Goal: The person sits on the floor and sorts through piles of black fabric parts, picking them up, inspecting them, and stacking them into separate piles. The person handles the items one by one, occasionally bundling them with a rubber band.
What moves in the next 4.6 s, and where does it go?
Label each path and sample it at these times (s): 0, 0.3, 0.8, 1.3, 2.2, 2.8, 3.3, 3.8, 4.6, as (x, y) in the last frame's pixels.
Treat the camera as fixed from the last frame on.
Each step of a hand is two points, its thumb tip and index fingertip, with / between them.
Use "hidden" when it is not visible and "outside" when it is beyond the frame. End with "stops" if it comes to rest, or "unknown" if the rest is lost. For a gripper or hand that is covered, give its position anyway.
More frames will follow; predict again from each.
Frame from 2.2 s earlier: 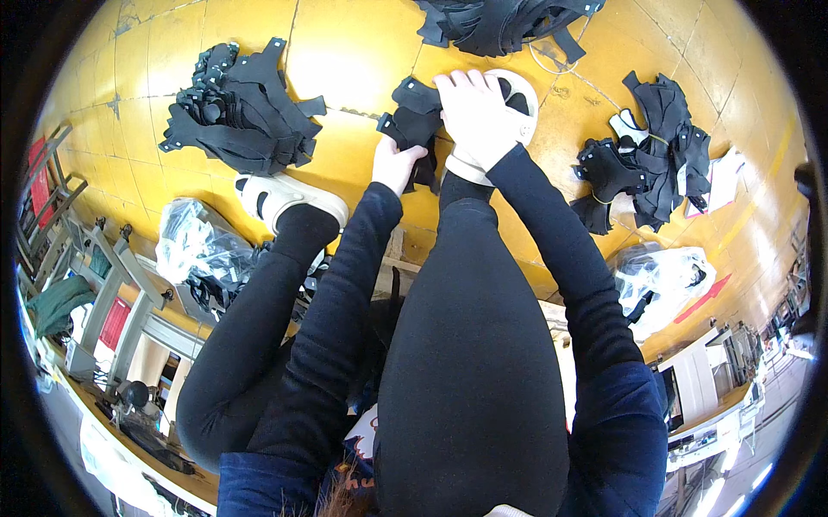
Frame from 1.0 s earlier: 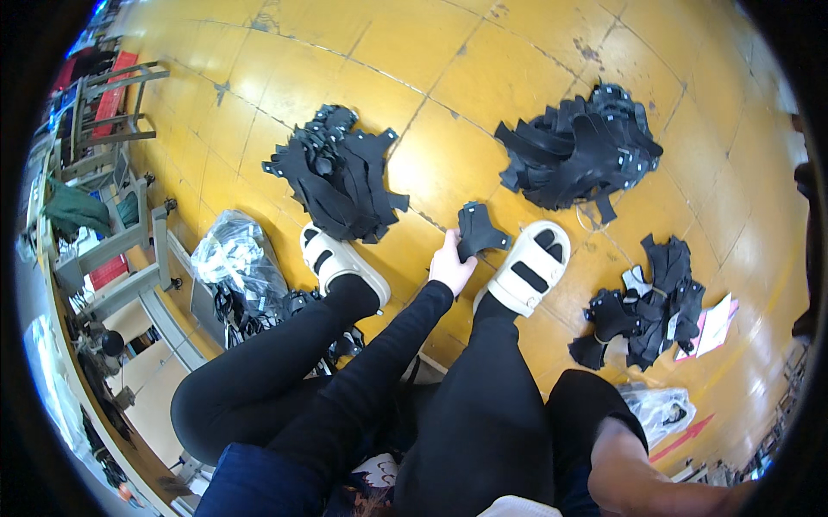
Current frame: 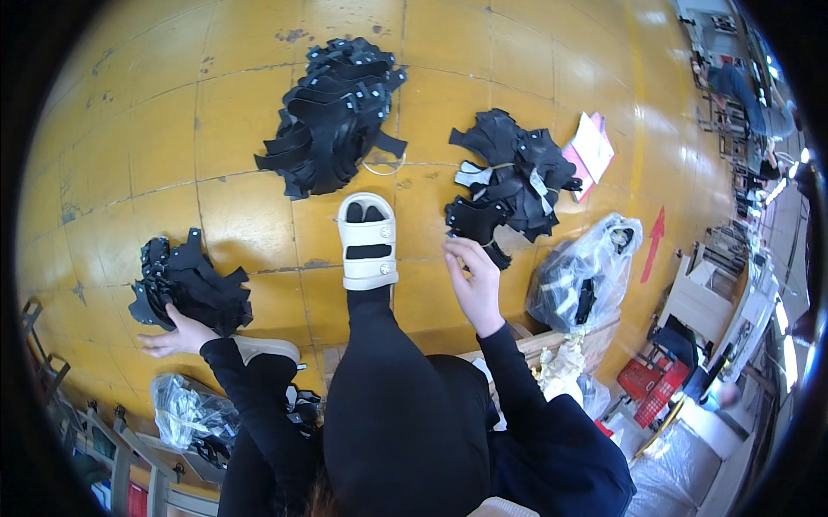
thick bundle of black fabric pieces: (477, 226) (478, 229) (401, 210) (311, 224) (239, 266) (246, 276) (261, 274) (228, 285) (310, 251)
yellow rubber band: (485, 244) (483, 243) (407, 235) (328, 258) (298, 312) (310, 300) (312, 303) (384, 276) hidden
left hand: (165, 301)/(138, 338) (161, 287)/(129, 301) (353, 275)/(352, 248) (325, 242)/(326, 226) (237, 254)/(254, 244) (240, 262)/(247, 259) (234, 262)/(245, 257) (203, 277)/(218, 257) (326, 266)/(282, 264)
right hand: (452, 255)/(450, 246) (479, 247)/(503, 233) (397, 269)/(411, 227) (347, 261)/(341, 252) (337, 327)/(346, 319) (330, 312)/(362, 293) (333, 308)/(354, 306) (383, 277)/(391, 278) (365, 183)/(367, 176)

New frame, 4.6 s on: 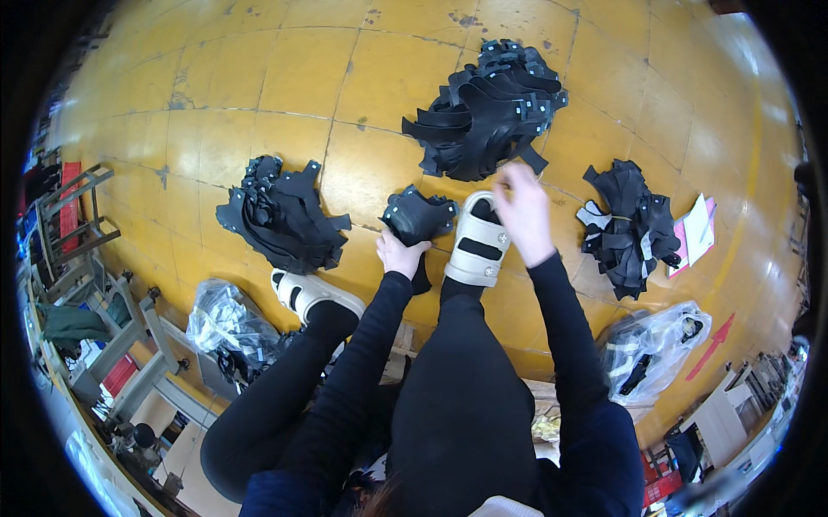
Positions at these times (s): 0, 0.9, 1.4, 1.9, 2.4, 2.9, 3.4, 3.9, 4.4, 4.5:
thick bundle of black fabric pieces: (417, 226) (419, 230) (425, 231) (417, 228) (413, 233) (416, 238) (416, 238) (414, 234) (413, 251) (413, 245)
black Y-shaped fabric piece: hidden hidden hidden hidden (311, 238) (343, 185) (343, 185) (349, 184) (412, 230) (427, 233)
black Y-shaped fabric piece: hidden hidden hidden (417, 257) (279, 231) (342, 253) (275, 227) hidden hidden hidden
left hand: (426, 246)/(384, 228) (408, 228)/(391, 202) (418, 226)/(422, 213) (422, 267)/(420, 259) (278, 245)/(274, 237) (339, 271)/(338, 262) (232, 185)/(212, 172) (351, 195)/(331, 191) (399, 240)/(398, 237) (420, 250)/(416, 247)
right hand: (500, 186)/(505, 180) (536, 228)/(538, 222) (474, 228)/(470, 221) (451, 219)/(449, 199) (444, 219)/(444, 207) (394, 232)/(394, 212) (463, 213)/(459, 200) (432, 224)/(432, 205) (437, 223)/(437, 216) (437, 225)/(436, 219)

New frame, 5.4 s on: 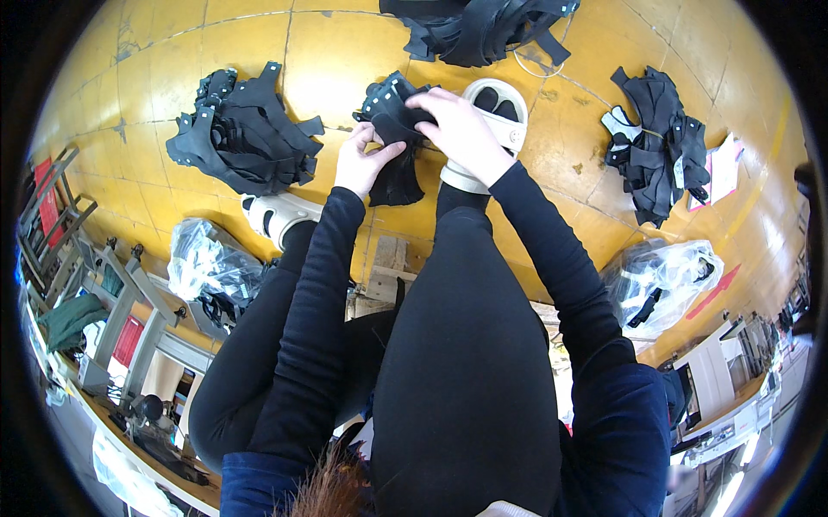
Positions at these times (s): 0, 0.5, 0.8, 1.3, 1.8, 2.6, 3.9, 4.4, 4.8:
black Y-shaped fabric piece: hidden hidden hidden hidden hidden (391, 128) (251, 133) (222, 132) (222, 132)
left hand: (398, 146)/(385, 144) (408, 139)/(371, 100) (390, 133)/(364, 109) (399, 127)/(381, 88) (395, 127)/(389, 114) (377, 137)/(362, 132) (227, 146)/(220, 137) (327, 97)/(327, 78) (394, 129)/(400, 108)
right hand: (421, 118)/(413, 109) (422, 130)/(411, 116) (417, 131)/(419, 106) (427, 164)/(427, 158) (429, 164)/(432, 156) (424, 148)/(428, 141) (415, 135)/(411, 122) (417, 154)/(414, 145) (429, 155)/(428, 147)

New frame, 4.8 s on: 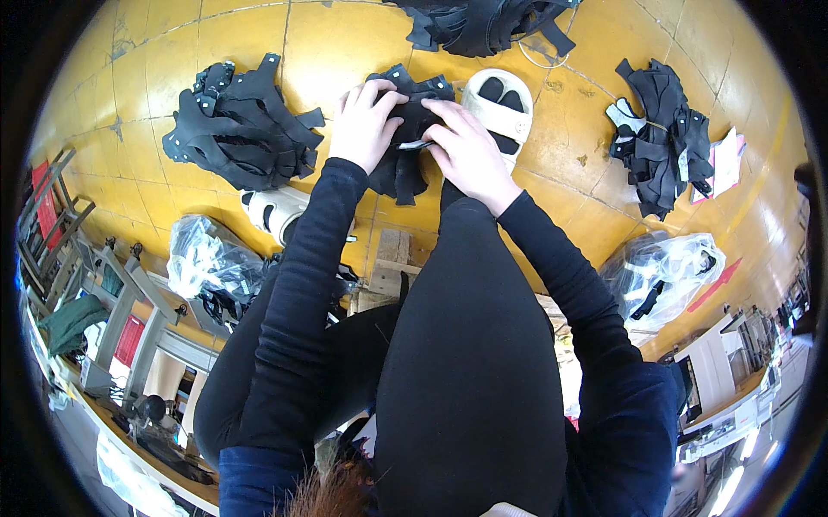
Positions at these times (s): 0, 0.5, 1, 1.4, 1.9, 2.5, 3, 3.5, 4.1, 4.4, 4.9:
left hand: (396, 120)/(402, 99) (388, 105)/(398, 84) (391, 126)/(393, 114) (387, 124)/(370, 101) (389, 135)/(391, 122) (384, 115)/(377, 106) (391, 127)/(395, 116) (385, 106)/(389, 77) (395, 102)/(394, 99) (386, 97)/(378, 76) (379, 107)/(387, 99)
right hand: (433, 146)/(431, 139) (429, 150)/(424, 141) (427, 154)/(419, 141) (428, 151)/(430, 137) (433, 168)/(421, 155) (433, 158)/(418, 149) (431, 162)/(404, 142) (439, 164)/(409, 152) (430, 152)/(429, 136) (431, 156)/(419, 139) (431, 156)/(421, 141)

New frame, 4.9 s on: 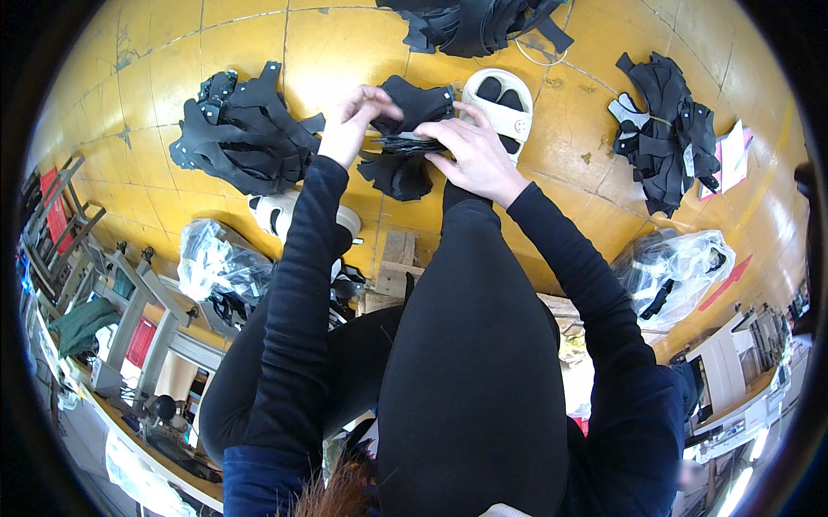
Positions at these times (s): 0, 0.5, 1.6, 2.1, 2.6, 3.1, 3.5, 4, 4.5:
thick bundle of black fabric pieces: (406, 134) (408, 139) (406, 157) (404, 138) stops
bunch of black fabric pieces with pale backs: hidden (411, 151) (451, 63) (553, 57) (553, 57) (553, 57) (554, 54) (621, 63) (550, 43)
black Y-shaped fabric piece: hidden hidden hidden (403, 141) (275, 144) (246, 146) (246, 146) hidden hidden
left hand: (380, 110)/(388, 102) (403, 120)/(401, 112) (414, 113)/(411, 102) (398, 151)/(403, 141) (276, 149)/(271, 135) (174, 157)/(153, 162) (227, 111)/(221, 102) (255, 104)/(253, 90) (343, 105)/(340, 86)
right hand: (433, 158)/(423, 143) (439, 157)/(423, 144) (523, 48)/(533, 22) (431, 94)/(424, 76) (422, 104)/(418, 92) (572, 86)/(579, 83) (548, 40)/(548, 39) (596, 55)/(618, 54) (532, 52)/(567, 8)

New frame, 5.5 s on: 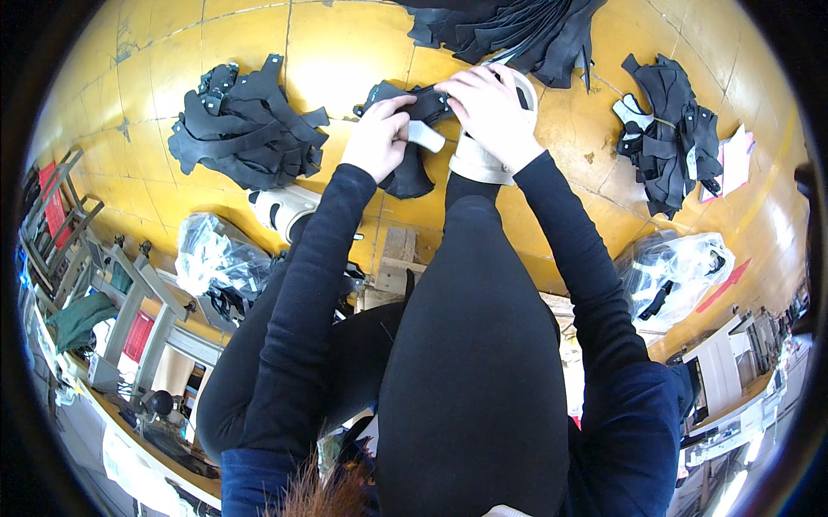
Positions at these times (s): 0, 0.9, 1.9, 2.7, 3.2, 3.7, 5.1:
left hand: (397, 133)/(400, 129) (401, 141)/(408, 131) (403, 136)/(407, 128) (407, 131)/(409, 124) (409, 137)/(415, 127) (414, 138)/(416, 130) (403, 133)/(415, 122)
right hand: (451, 99)/(441, 85) (456, 93)/(445, 86) (453, 97)/(447, 96) (444, 106)/(446, 101) (445, 95)/(445, 93) (448, 112)/(450, 107) (459, 97)/(446, 95)

